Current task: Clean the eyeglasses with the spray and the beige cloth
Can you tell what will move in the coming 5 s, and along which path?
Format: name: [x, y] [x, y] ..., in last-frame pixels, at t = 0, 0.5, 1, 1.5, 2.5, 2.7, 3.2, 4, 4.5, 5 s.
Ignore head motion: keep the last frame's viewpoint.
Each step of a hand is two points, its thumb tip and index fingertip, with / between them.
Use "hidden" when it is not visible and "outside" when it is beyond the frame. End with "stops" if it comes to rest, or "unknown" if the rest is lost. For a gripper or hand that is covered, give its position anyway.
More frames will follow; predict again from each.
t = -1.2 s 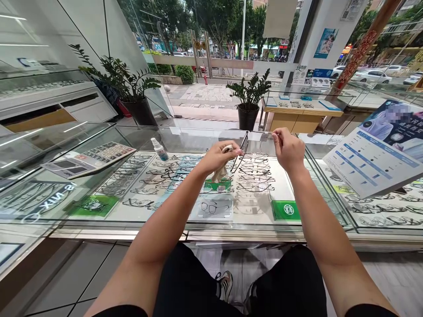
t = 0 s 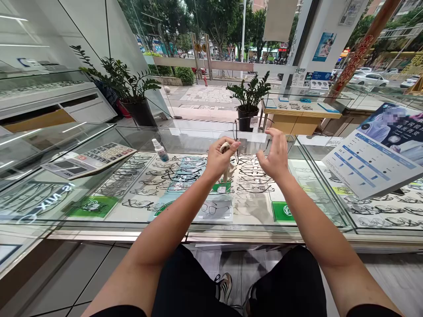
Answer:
thin dark-framed eyeglasses: [237, 143] [238, 142] [245, 144] [264, 138] [262, 138] [261, 138] [261, 138] [259, 140] [251, 144] [242, 154]
beige cleaning cloth: [226, 163] [226, 161] [229, 158] [214, 161] [182, 166] stops
small spray bottle: [161, 151] [161, 151] [161, 151] [161, 151] hidden hidden [156, 148] [219, 139] [228, 149] [229, 147]
left hand: [242, 142]/[237, 148] [243, 143]/[238, 148] [249, 149]/[244, 152] [204, 144]/[208, 140] [168, 143]/[138, 130] [168, 146]/[142, 137] [168, 151]/[156, 144] [226, 131]/[227, 128] [226, 131]/[232, 148] [233, 136]/[231, 148]
right hand: [261, 152]/[263, 132] [250, 153]/[251, 140] [240, 158]/[239, 150] [255, 145]/[252, 140] [255, 146]/[252, 142] [253, 147]/[250, 143] [254, 146]/[250, 142] [253, 146]/[250, 144] [245, 153]/[241, 155] [239, 161]/[235, 165]

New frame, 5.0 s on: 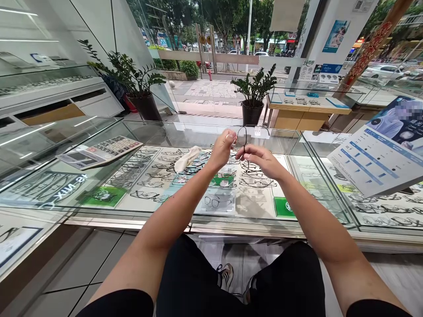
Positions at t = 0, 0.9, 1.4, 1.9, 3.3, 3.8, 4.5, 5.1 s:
thin dark-framed eyeglasses: [245, 148] [258, 133] [256, 134] [248, 144] [245, 147] [244, 148] [245, 147] [255, 138]
beige cleaning cloth: [186, 159] [186, 159] [186, 159] [186, 159] [186, 159] [186, 159] [187, 155] [216, 146]
small spray bottle: [231, 140] [239, 146] [238, 146] [226, 138] [181, 136] stops
left hand: [236, 129]/[234, 142] [250, 141]/[241, 150] [247, 139]/[241, 149] [235, 131]/[232, 142] [186, 141]/[181, 135] [191, 140]/[183, 136] [196, 149]/[191, 146] [227, 121]/[226, 129]
right hand: [242, 155]/[238, 159] [253, 140]/[247, 139] [251, 143]/[244, 141] [246, 151]/[238, 151] [243, 154]/[237, 154] [243, 155]/[236, 154] [244, 153]/[238, 153] [252, 144]/[245, 143]

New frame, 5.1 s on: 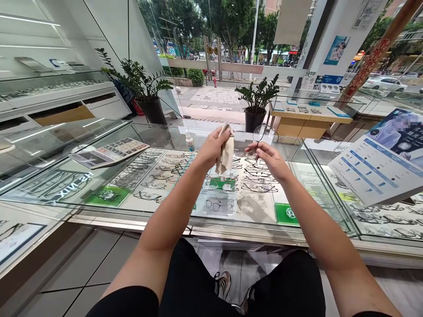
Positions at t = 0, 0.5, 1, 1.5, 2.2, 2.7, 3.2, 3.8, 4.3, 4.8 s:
thin dark-framed eyeglasses: [258, 144] [264, 142] [262, 140] [262, 141] [262, 141] [263, 127] [268, 87] [262, 92] [271, 88] [265, 88]
beige cleaning cloth: [225, 151] [242, 157] [251, 162] [250, 165] [257, 162] [266, 150] [264, 118] [259, 116] [265, 114] [253, 114]
left hand: [232, 127]/[231, 134] [247, 136]/[243, 146] [252, 142]/[254, 152] [258, 151]/[254, 158] [264, 162]/[259, 154] [269, 144]/[268, 135] [269, 92]/[269, 101] [274, 105]/[269, 98] [274, 113]/[274, 108] [259, 95]/[265, 110]
right hand: [255, 149]/[249, 148] [263, 144]/[256, 143] [261, 145]/[253, 143] [260, 147]/[253, 143] [261, 143]/[252, 146] [263, 127]/[259, 130] [271, 81]/[259, 94] [268, 87]/[252, 98] [275, 85]/[264, 94] [267, 87]/[261, 94]

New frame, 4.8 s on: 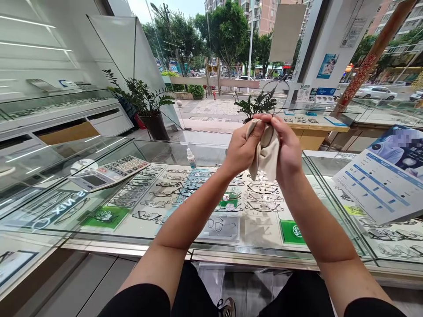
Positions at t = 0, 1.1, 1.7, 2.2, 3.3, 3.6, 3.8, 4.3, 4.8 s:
thin dark-framed eyeglasses: [271, 114] [275, 113] [266, 111] [263, 108] [265, 111] [270, 109] [275, 116] [256, 153] [254, 155]
beige cleaning cloth: [264, 150] [273, 149] [256, 150] [255, 147] [257, 149] [261, 147] [270, 149] [248, 176] [252, 177]
left hand: [266, 122]/[271, 133] [282, 139]/[281, 127] [264, 115]/[255, 138] [260, 110]/[258, 134] [263, 111]/[259, 133] [269, 119]/[263, 133] [281, 135]/[270, 136] [253, 158]/[253, 163] [259, 166]/[257, 162]
right hand: [274, 115]/[267, 120] [276, 115]/[276, 122] [293, 153]/[292, 154] unknown

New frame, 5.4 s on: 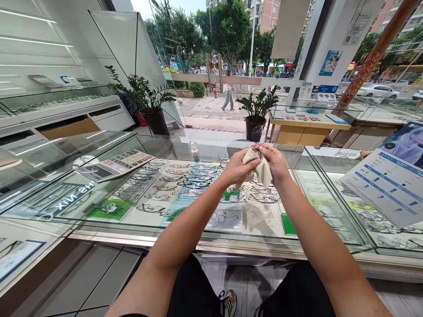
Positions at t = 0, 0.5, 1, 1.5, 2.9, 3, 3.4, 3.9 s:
thin dark-framed eyeglasses: [258, 145] [259, 150] [250, 152] [248, 153] [247, 157] [248, 157] [248, 158] [252, 155]
beige cleaning cloth: [257, 166] [250, 158] [243, 157] [244, 156] [243, 161] stops
left hand: [264, 160]/[260, 157] [245, 139]/[246, 154] [241, 137]/[245, 152] [253, 147]/[246, 151] [248, 143]/[246, 156] [248, 143]/[248, 157] [254, 149]/[248, 153] [255, 152]/[252, 151]
right hand: [258, 147]/[257, 148] [263, 144]/[261, 146] [249, 157]/[249, 160] [247, 161]/[247, 162] [247, 163]/[246, 163] [251, 161]/[251, 162] [249, 162]/[249, 160] [255, 157]/[257, 156]

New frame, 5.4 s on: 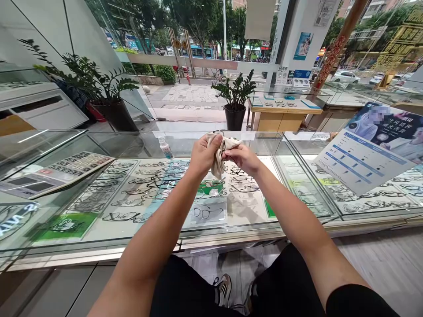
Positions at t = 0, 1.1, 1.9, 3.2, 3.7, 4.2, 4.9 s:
thin dark-framed eyeglasses: [223, 150] [239, 136] [239, 137] [233, 144] [223, 62] [221, 74] [223, 77]
beige cleaning cloth: [219, 152] [208, 145] [116, 175] [94, 199] stops
left hand: [222, 134]/[220, 145] [190, 114]/[205, 128] [118, 177]/[117, 163] [227, 149]/[214, 129] [209, 76]/[171, 37] [213, 85]/[183, 61] [219, 93]/[189, 59]
right hand: [223, 154]/[224, 155] [243, 134]/[242, 136] [246, 138]/[247, 142] [246, 137]/[238, 137] [243, 90]/[253, 52] [247, 91]/[250, 57] [249, 95]/[252, 68]

